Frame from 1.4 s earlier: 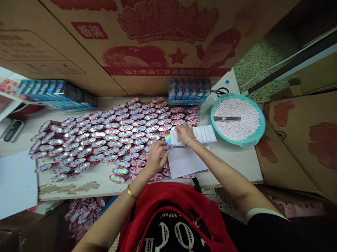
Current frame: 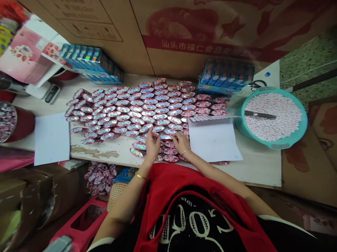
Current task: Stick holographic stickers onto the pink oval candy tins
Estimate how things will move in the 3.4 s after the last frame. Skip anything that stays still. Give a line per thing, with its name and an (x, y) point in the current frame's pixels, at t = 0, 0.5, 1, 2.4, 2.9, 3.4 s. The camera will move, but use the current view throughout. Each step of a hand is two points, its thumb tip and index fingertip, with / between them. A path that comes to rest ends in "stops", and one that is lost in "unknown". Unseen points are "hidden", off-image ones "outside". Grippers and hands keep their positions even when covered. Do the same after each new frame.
white sticker backing sheet: (213, 139) (213, 139) (213, 139) (206, 147) (105, 182) (43, 206)
left hand: (160, 137)/(153, 127) (160, 138)/(155, 128) (154, 142)/(151, 143) (185, 139)/(178, 122) (64, 216)/(66, 211) (18, 215)/(24, 212)
right hand: (172, 136)/(173, 139) (173, 137)/(172, 135) (164, 140)/(165, 143) (204, 126)/(196, 125) (181, 161)/(174, 146) (92, 147)/(93, 141)

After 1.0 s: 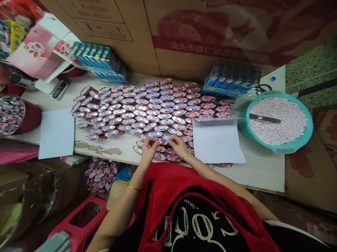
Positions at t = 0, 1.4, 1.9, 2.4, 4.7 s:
white sticker backing sheet: (217, 141) (209, 147) (107, 178) (44, 200) hidden
left hand: (158, 140)/(155, 141) (189, 139)/(183, 122) (67, 209)/(69, 204) (20, 207)/(26, 204) outside/(26, 69)
right hand: (168, 138)/(169, 142) (210, 125)/(202, 125) (188, 158)/(182, 143) (99, 141)/(100, 136) outside/(24, 103)

